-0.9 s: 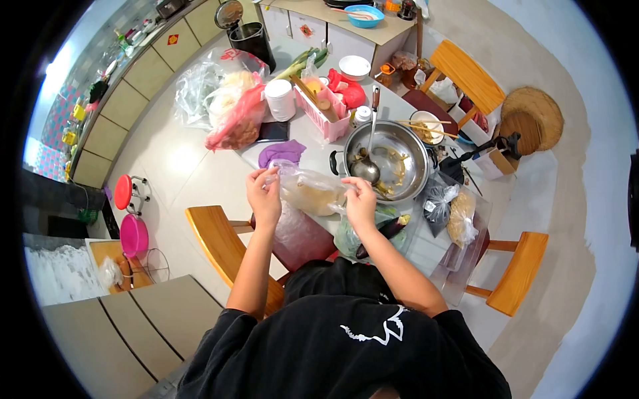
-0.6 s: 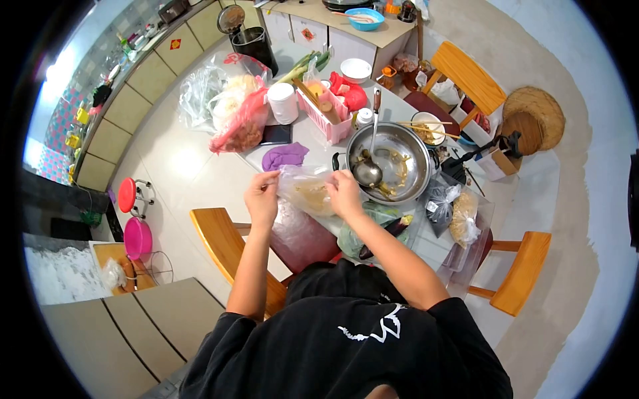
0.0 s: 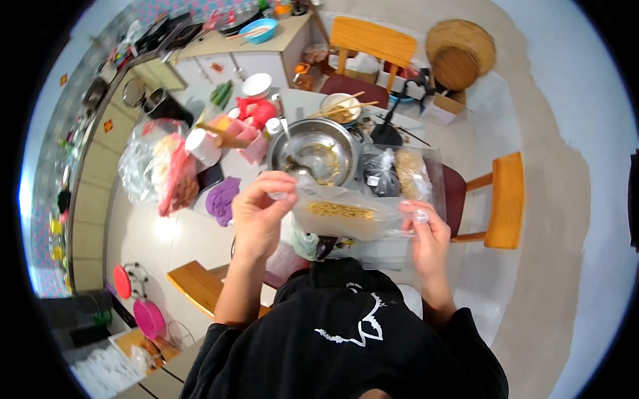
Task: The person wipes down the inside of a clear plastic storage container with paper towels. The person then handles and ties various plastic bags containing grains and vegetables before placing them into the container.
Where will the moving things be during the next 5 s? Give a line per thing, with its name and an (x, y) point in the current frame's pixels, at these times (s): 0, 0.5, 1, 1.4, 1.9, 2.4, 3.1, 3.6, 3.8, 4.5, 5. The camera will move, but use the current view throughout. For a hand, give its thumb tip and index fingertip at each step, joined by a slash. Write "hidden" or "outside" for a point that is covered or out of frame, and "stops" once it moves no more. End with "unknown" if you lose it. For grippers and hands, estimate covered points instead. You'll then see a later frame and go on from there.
clear plastic bag of yellow grains: (344, 212) (415, 222) (417, 221) (419, 218) (416, 217) (420, 214) (415, 220) (411, 225) (405, 225) (409, 230) (398, 232)
left hand: (294, 202)/(289, 189) (384, 209)/(389, 207) (380, 207)/(392, 194) (389, 216)/(398, 202) (387, 211)/(393, 196) (392, 203)/(399, 188) (421, 216)/(434, 207) (410, 207)/(415, 202) (407, 208)/(406, 206) (418, 205)/(422, 202) (377, 215)/(376, 213)
right hand: (418, 214)/(405, 211) (446, 239)/(442, 238) (451, 241)/(455, 236) (447, 225)/(453, 221) (445, 225)/(448, 217) (451, 235)/(452, 233) (416, 218)/(413, 204) (425, 202)/(412, 209) (425, 200)/(412, 208) (426, 210)/(431, 210) (421, 234)/(426, 237)

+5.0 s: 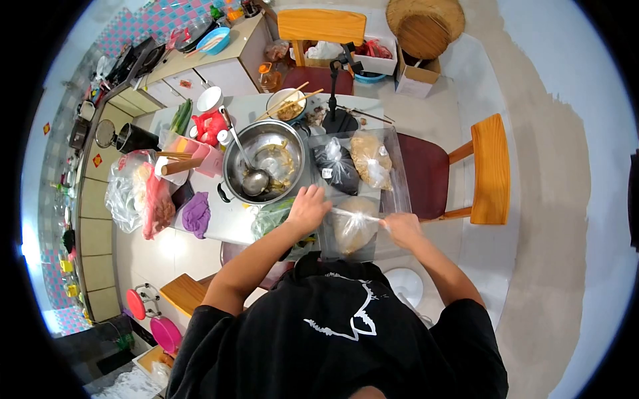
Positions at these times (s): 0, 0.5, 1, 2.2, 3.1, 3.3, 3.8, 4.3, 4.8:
clear plastic bag of yellow grains: (353, 224) (353, 218) (335, 207) (339, 239) (350, 235) (344, 227) (330, 203) (315, 198) (315, 198)
dark purple eggplant: (279, 235) (279, 235) (279, 235) (279, 235) (279, 235) (279, 235) (275, 234) (257, 232) (205, 223)
green plastic bag of peppers: (274, 221) (274, 221) (274, 221) (274, 221) (274, 221) (274, 221) (274, 221) (274, 221) (265, 235)
left hand: (326, 210)/(326, 208) (312, 211)/(308, 210) (364, 228)/(364, 220) (347, 216)/(349, 212) (346, 226)/(341, 222) (335, 209)/(331, 206) (281, 236)/(274, 228) (274, 239)/(270, 235) (215, 222)/(219, 226)
right hand: (380, 223)/(388, 226) (386, 218)/(394, 231) (348, 225)/(348, 217) (350, 217)/(353, 218) (357, 234)/(364, 234) (348, 214)/(355, 217) (340, 211)/(347, 193) (308, 220)/(305, 217) (279, 228)/(277, 223)

